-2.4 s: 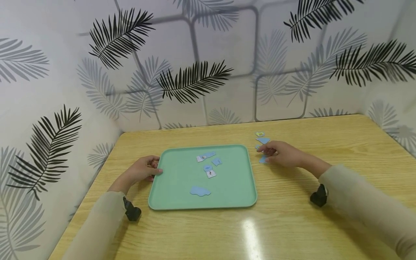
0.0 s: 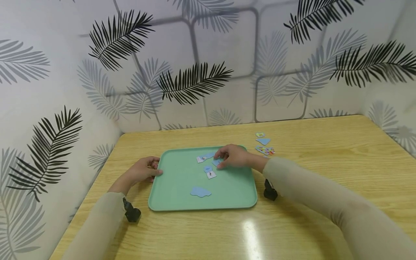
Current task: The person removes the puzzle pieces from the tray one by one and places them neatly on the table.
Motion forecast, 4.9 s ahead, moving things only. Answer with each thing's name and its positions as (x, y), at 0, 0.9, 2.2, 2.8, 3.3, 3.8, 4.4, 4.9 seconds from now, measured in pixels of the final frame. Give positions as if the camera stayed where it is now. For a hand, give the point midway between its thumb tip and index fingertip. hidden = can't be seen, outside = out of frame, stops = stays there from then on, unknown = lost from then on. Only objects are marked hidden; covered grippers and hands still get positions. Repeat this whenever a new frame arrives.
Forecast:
small square blue puzzle piece: (218, 162) (218, 163) (242, 162) (263, 164) (270, 163) (271, 168) stops
right hand: (216, 161) (216, 163) (238, 160) (258, 161) (264, 161) (264, 165) stops

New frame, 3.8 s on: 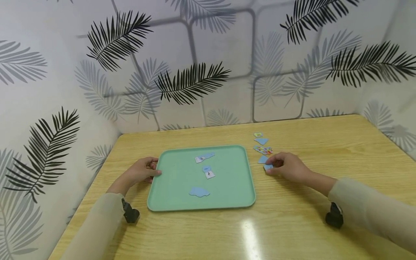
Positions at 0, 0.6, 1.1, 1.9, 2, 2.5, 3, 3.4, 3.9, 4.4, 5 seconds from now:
right hand: (262, 165) (262, 165) (261, 165) (262, 164) (262, 163) (254, 155) (235, 149) (221, 151) (214, 152) (210, 154) (209, 155)

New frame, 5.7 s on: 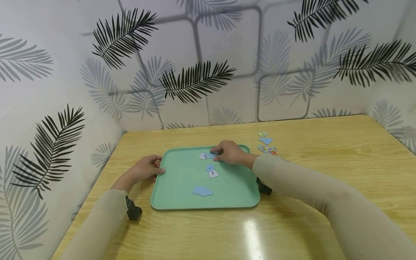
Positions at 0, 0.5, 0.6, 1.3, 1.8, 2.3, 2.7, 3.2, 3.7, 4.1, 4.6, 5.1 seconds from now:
long blue and white puzzle piece: (208, 156) (209, 155) (210, 154) (220, 153) (238, 152) (257, 159) (270, 168) (278, 175) (278, 177) stops
right hand: (213, 154) (214, 154) (215, 153) (225, 152) (242, 152) (260, 158) (271, 165) (278, 170) stops

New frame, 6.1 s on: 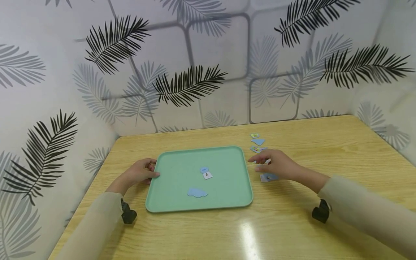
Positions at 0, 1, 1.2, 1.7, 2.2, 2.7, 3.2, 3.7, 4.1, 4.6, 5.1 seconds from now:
short blue and white puzzle piece: (206, 173) (206, 173) (206, 173) (206, 173) (206, 173) (207, 171) (216, 167) (229, 165) (242, 167) (259, 170) (270, 178)
right hand: (250, 162) (210, 166) (208, 167) (206, 169) (206, 170) (208, 168) (215, 164) (227, 162) (240, 164) (255, 167) (265, 174)

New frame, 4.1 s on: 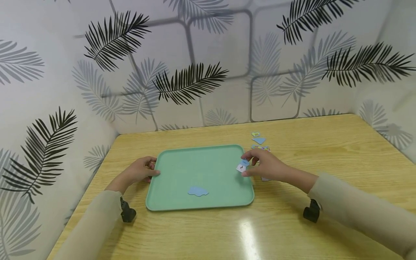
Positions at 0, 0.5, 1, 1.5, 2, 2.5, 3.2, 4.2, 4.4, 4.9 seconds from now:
short blue and white puzzle piece: (242, 166) (260, 169) (271, 177) (276, 182) (275, 186) stops
right hand: (240, 163) (256, 166) (266, 173) (269, 179) (269, 181) (269, 181) (265, 174) (214, 180) (208, 182) (201, 186)

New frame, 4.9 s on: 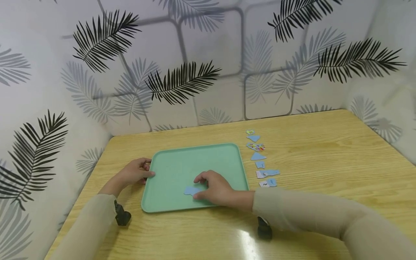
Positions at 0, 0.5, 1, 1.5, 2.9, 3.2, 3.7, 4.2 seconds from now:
cloud-shaped blue puzzle piece: (194, 191) (194, 191) (195, 191) (197, 190) (247, 187) (257, 192) (268, 194) (272, 197)
right hand: (197, 185) (195, 187) (195, 188) (197, 187) (244, 183) (253, 186) (262, 189) (266, 192)

